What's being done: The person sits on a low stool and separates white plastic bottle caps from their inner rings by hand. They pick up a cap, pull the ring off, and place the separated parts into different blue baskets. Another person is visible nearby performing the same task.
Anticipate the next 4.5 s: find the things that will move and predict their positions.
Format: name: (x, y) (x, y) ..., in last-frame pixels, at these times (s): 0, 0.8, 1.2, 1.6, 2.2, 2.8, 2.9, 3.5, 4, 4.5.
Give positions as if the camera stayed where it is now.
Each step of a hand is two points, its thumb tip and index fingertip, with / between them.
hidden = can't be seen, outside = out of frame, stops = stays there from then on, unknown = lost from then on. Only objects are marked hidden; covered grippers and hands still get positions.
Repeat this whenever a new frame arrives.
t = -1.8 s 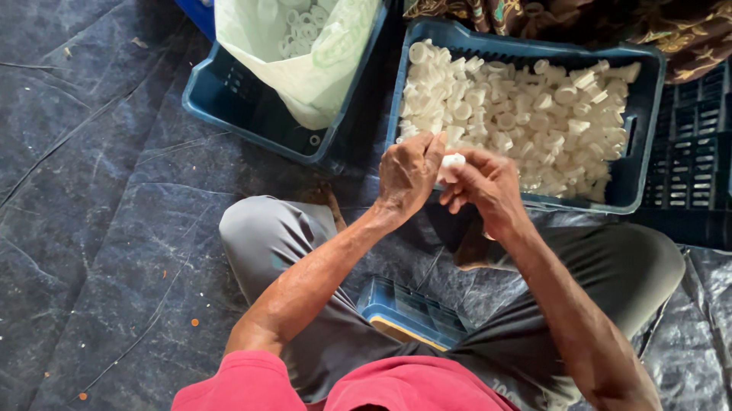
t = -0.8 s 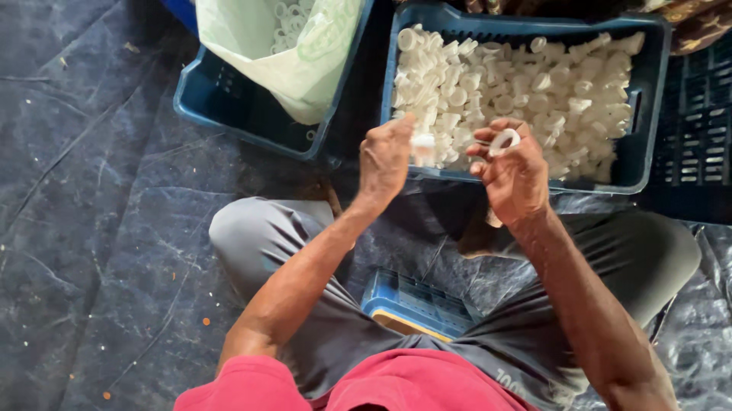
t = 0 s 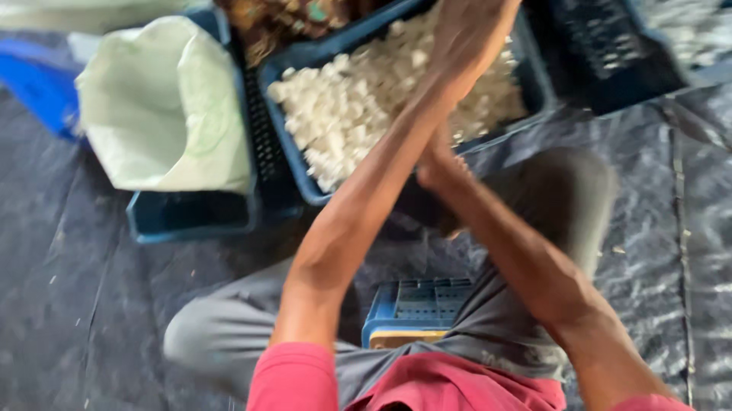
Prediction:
white plastic ring: hidden hidden hidden hidden (371, 171) (386, 190) (380, 197) (391, 191) (380, 195) (388, 186)
white plastic cap: hidden hidden (352, 132) (353, 155) (337, 170) (345, 175) (345, 180) (343, 176) (347, 186) (339, 183)
left hand: outside (264, 152)/(279, 149) (339, 160)/(321, 131) (350, 177)/(343, 154) (314, 161)/(328, 166) (332, 171)/(331, 178) (337, 173)/(333, 180) (332, 177)/(326, 182) (339, 180)/(332, 186) (322, 162)/(342, 192)
right hand: (405, 117)/(402, 118) (352, 129)/(356, 102) (355, 144)/(341, 84) (357, 166)/(347, 135) (349, 180)/(335, 152) (356, 155)/(348, 166) (345, 156)/(344, 175) (357, 159)/(351, 173) (350, 160)/(346, 183) (351, 199)/(332, 161)

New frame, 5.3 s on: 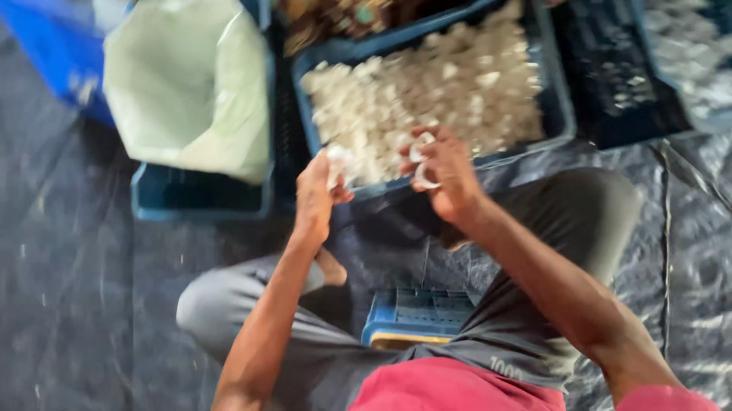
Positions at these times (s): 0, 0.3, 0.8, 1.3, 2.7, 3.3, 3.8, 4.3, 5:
white plastic ring: (427, 176) (418, 185) (417, 181) (296, 105) hidden hidden hidden hidden hidden
white plastic cap: (336, 167) (475, 68) hidden hidden hidden hidden hidden hidden hidden
white plastic ring: (422, 146) (389, 134) (334, 113) (280, 92) hidden hidden hidden hidden hidden
white plastic cap: hidden hidden hidden hidden (408, 105) (372, 143) (354, 147) (348, 148) (363, 161)
white plastic cap: hidden hidden hidden hidden (420, 138) (396, 177) (419, 168) (398, 190) (398, 184)
left hand: (323, 155)/(340, 164) (476, 61)/(476, 69) (437, 115)/(436, 113) (387, 209)/(375, 199) (337, 136)/(328, 125) (373, 161)/(375, 142) (345, 146)/(359, 139) (334, 143)/(348, 131) (347, 149)/(351, 157)
right hand: (420, 152)/(416, 133) (414, 149)/(410, 156) (417, 144)/(411, 146) (286, 60)/(274, 86) (406, 119)/(398, 111) (380, 151)/(376, 142) (399, 133)/(404, 146) (365, 169)/(371, 146) (365, 173)/(365, 147)

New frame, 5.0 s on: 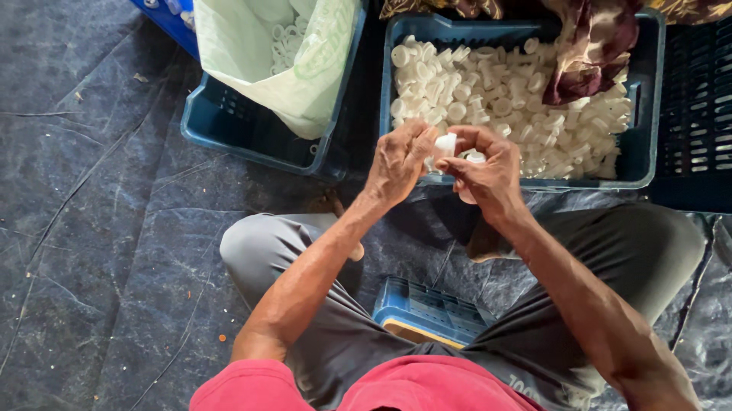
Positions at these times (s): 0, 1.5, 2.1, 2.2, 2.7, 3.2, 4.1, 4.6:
white plastic cap: (441, 147) (436, 161) (441, 158) (438, 160) (438, 147) (435, 149) (438, 169) (441, 186)
white plastic cap: (470, 180) (471, 194) (472, 189) (473, 193) (473, 166) (478, 191) (486, 153) (458, 173)
white plastic ring: hidden hidden hidden hidden hidden (460, 141) (497, 112) (471, 125)
left hand: (432, 130)/(429, 140) (429, 130)/(418, 146) (430, 130)/(418, 147) (430, 132)/(418, 148) (422, 128)/(431, 134) (421, 131)/(428, 136) (455, 152)/(449, 160) (465, 161)/(460, 149)
right hand: (440, 160)/(448, 134) (446, 153)/(437, 153) (456, 142)/(442, 151) (451, 147)/(438, 155) (444, 159)/(446, 129) (457, 154)/(454, 126) (517, 106)/(490, 105) (493, 118)/(468, 115)

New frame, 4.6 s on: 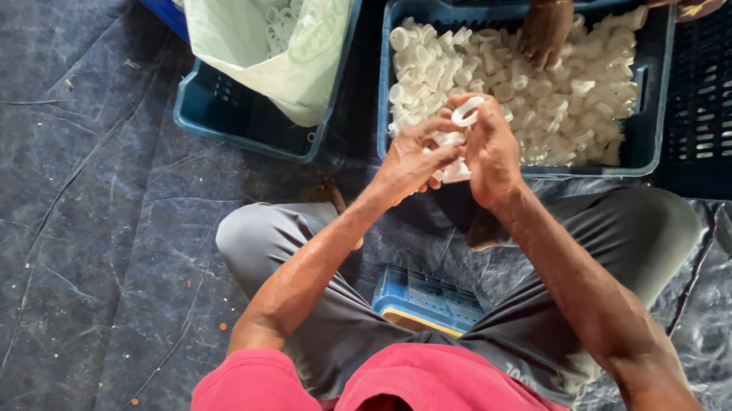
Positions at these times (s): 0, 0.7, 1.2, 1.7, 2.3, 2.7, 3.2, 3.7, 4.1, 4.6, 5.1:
white plastic cap: (454, 160) (441, 137) (438, 133) (432, 134) (438, 139) (435, 139) (434, 132) (412, 129) (411, 143) (402, 126) (542, 148)
white plastic ring: (468, 111) (477, 177) (476, 167) (472, 166) (468, 165) (468, 165) (482, 185) (495, 163) (423, 68) hidden hidden
white plastic ring: hidden hidden hidden hidden hidden hidden (447, 130) (482, 115) (413, 51) hidden hidden
left hand: (461, 147)/(457, 135) (440, 136)/(426, 116) (430, 121)/(416, 123) (424, 121)/(415, 129) (431, 124)/(415, 126) (428, 123)/(412, 128) (426, 123)/(412, 127) (397, 114)/(402, 136) (395, 129)/(401, 129) (394, 117)/(399, 114) (467, 163)/(468, 131)
right hand: (490, 103)/(465, 101) (466, 121)/(449, 143) (458, 130)/(449, 121) (448, 148)/(452, 112) (452, 125)/(443, 130) (451, 135)/(450, 132) (460, 136)/(447, 123) (490, 120)/(479, 104) (420, 9)/(402, 22) (409, 97)/(394, 101) (579, 126)/(557, 119)

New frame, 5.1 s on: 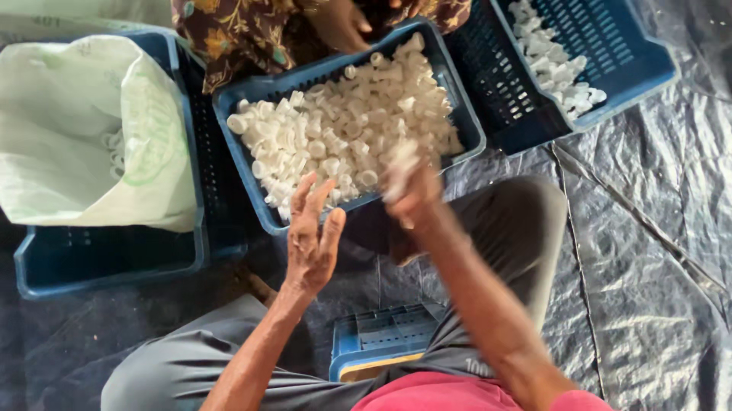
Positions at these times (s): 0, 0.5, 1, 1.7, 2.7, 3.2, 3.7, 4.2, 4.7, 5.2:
white plastic cap: hidden (248, 176) (239, 179) (320, 186) (301, 209) (299, 214) (308, 216) (283, 208) (445, 86) hidden
white plastic ring: hidden hidden hidden hidden hidden hidden (315, 214) (336, 219) (360, 188) (381, 159)
left hand: (336, 212)/(325, 184) (278, 199)/(270, 185) (244, 181)/(251, 175) (317, 193)/(313, 170) (275, 192)/(283, 203) (279, 195)/(281, 210) (286, 198)/(286, 211) (257, 197)/(271, 209) (425, 84)/(428, 84) (315, 169)/(313, 166)
right hand: (418, 138)/(400, 138) (490, 50)/(480, 62) (332, 176)/(317, 157) (339, 193)/(338, 136) (316, 225)/(304, 200) (318, 219)/(309, 184) (314, 211)/(307, 209) (326, 197)/(314, 209) (327, 208)/(326, 209) (374, 140)/(378, 132)

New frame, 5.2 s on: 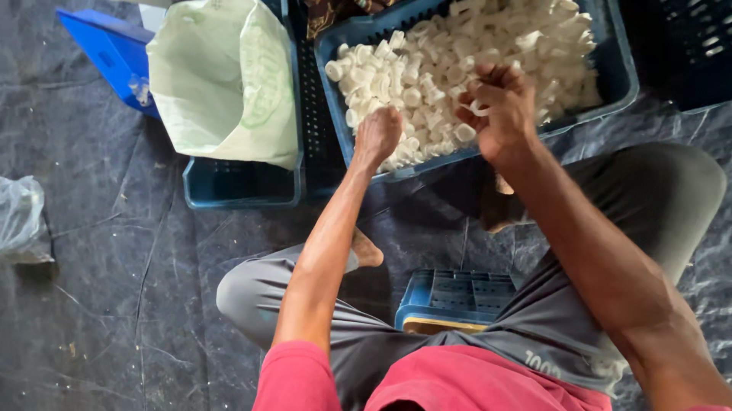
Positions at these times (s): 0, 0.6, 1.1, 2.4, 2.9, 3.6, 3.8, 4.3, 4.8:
white plastic ring: (478, 107) (485, 104) (471, 115) (416, 149) (414, 155) hidden hidden hidden (428, 170)
white plastic cap: hidden hidden (388, 123) (376, 143) (384, 154) (383, 138) (364, 148) (381, 145) (387, 155)
left hand: (406, 116)/(406, 112) (420, 135)/(422, 131) (383, 133)/(380, 121) (366, 146)/(374, 148) (370, 148)/(379, 163) (360, 142)/(362, 148) (355, 142)/(358, 150) (375, 150)/(374, 151) (371, 156)/(372, 159)
right hand: (471, 84)/(479, 74) (480, 59)/(474, 71) (452, 77)/(445, 84) (390, 162)/(380, 130) (396, 168)/(382, 142) (396, 124)/(389, 101) (394, 125)/(381, 103) (391, 146)/(388, 147) (399, 154)/(393, 150)

